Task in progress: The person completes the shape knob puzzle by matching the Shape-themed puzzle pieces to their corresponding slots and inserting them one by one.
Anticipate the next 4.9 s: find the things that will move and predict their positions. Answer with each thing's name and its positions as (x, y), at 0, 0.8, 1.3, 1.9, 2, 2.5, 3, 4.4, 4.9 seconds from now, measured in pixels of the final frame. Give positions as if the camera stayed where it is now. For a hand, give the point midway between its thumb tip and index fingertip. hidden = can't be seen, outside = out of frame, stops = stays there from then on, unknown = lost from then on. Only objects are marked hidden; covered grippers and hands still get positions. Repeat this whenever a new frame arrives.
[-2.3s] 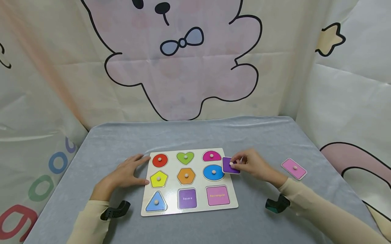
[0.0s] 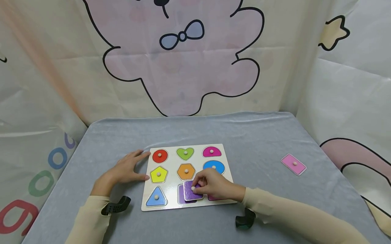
right hand: (195, 192) (189, 196) (189, 196) (190, 195) (191, 193) (205, 179) (217, 169) (249, 155) (265, 154)

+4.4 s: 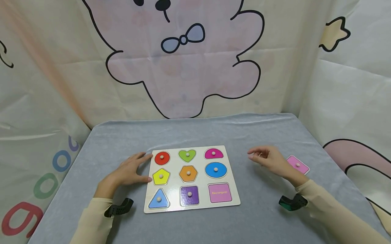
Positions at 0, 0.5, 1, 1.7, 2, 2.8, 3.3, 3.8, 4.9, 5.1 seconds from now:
pink rectangle puzzle piece: (298, 165) (298, 165) (298, 165) (298, 165) (298, 165) (297, 166) (296, 167) (295, 166) (280, 161) (278, 161)
right hand: (251, 157) (267, 156) (278, 156) (289, 155) (295, 158) (301, 165) (299, 166) (299, 166) (285, 161) (283, 161)

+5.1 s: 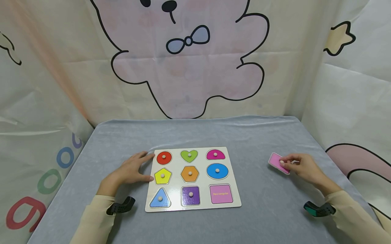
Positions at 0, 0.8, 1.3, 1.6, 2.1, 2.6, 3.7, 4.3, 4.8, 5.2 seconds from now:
pink rectangle puzzle piece: (280, 163) (271, 164) (265, 163) (260, 163) (253, 164) (245, 169) (231, 185) (224, 193) stops
right hand: (285, 164) (275, 165) (269, 165) (265, 165) (257, 166) (248, 171) (233, 186) (226, 194) stops

